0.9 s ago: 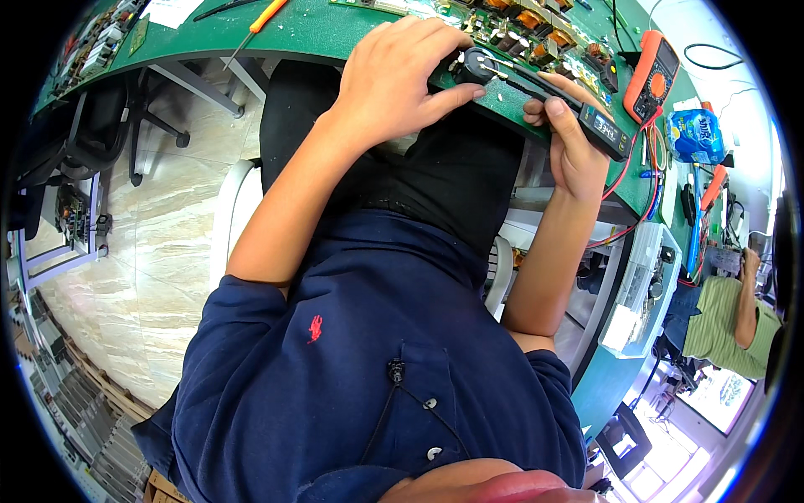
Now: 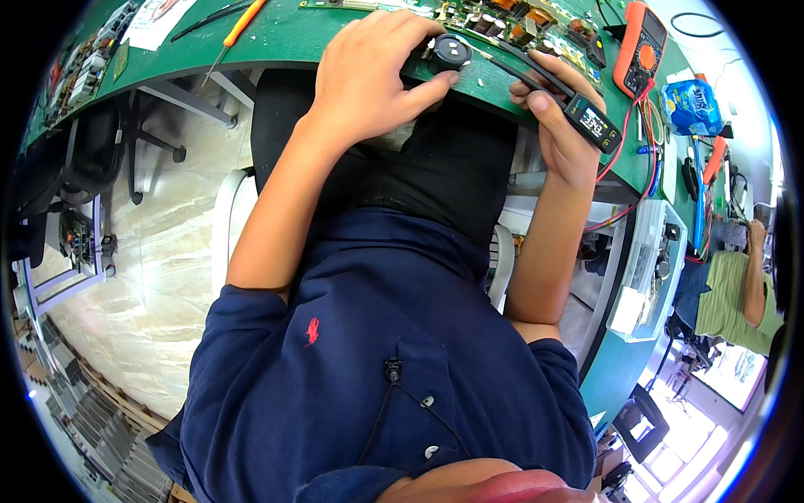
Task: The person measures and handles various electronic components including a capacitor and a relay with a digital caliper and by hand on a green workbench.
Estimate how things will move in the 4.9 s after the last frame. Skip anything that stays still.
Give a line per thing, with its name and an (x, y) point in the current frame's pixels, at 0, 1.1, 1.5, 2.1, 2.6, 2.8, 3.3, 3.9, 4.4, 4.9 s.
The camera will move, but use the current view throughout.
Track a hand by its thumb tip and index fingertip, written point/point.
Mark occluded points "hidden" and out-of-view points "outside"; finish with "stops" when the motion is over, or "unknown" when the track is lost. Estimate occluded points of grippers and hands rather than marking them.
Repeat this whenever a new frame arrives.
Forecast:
black cylindrical capacitor: (448, 53) (431, 42) (445, 50) (449, 52) (447, 52) (448, 52) (449, 52) (441, 41) (435, 45) (441, 54)
black digital tweezer meter: (572, 106) (579, 92) (575, 94) (573, 95) (569, 94) (569, 95) (570, 90) (582, 87) stops
left hand: (454, 72)/(446, 31) (437, 58)/(440, 20) (445, 68)/(441, 30) (446, 70)/(437, 31) (448, 72)/(436, 32) (448, 72)/(436, 32) (449, 70)/(435, 32) (421, 87)/outside (423, 92)/outside (431, 106)/(404, 12)
right hand: (531, 95)/(533, 53) (554, 74)/(539, 44) (542, 77)/(531, 43) (542, 79)/(530, 47) (537, 80)/(523, 51) (536, 80)/(523, 52) (556, 72)/(528, 48) (582, 75)/(546, 50) (576, 75)/(542, 48) (573, 72)/(542, 48)

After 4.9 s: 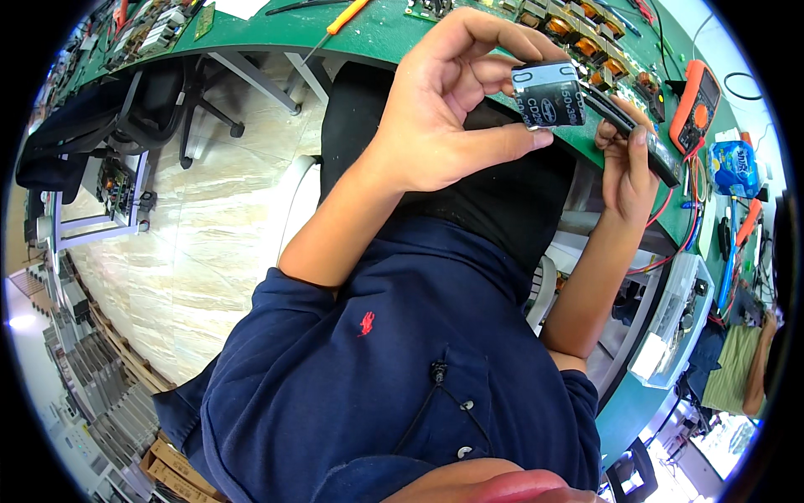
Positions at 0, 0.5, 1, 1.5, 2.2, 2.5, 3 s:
black cylindrical capacitor: (548, 94) (543, 91) (540, 87) (518, 78) stops
black digital tweezer meter: (641, 137) (639, 136) (641, 139) (641, 143) (643, 146) (636, 103) (623, 116)
left hand: (531, 137)/(523, 49) (531, 144)/(519, 44) (527, 140)/(514, 43) (529, 102)/(520, 60) (517, 99)/(500, 61) stops
right hand: (639, 125)/(615, 98) (639, 125)/(614, 98) (635, 126)/(616, 98) (614, 123)/(614, 93) (617, 125)/(617, 104) (602, 90)/(599, 63) (589, 103)/(586, 78)

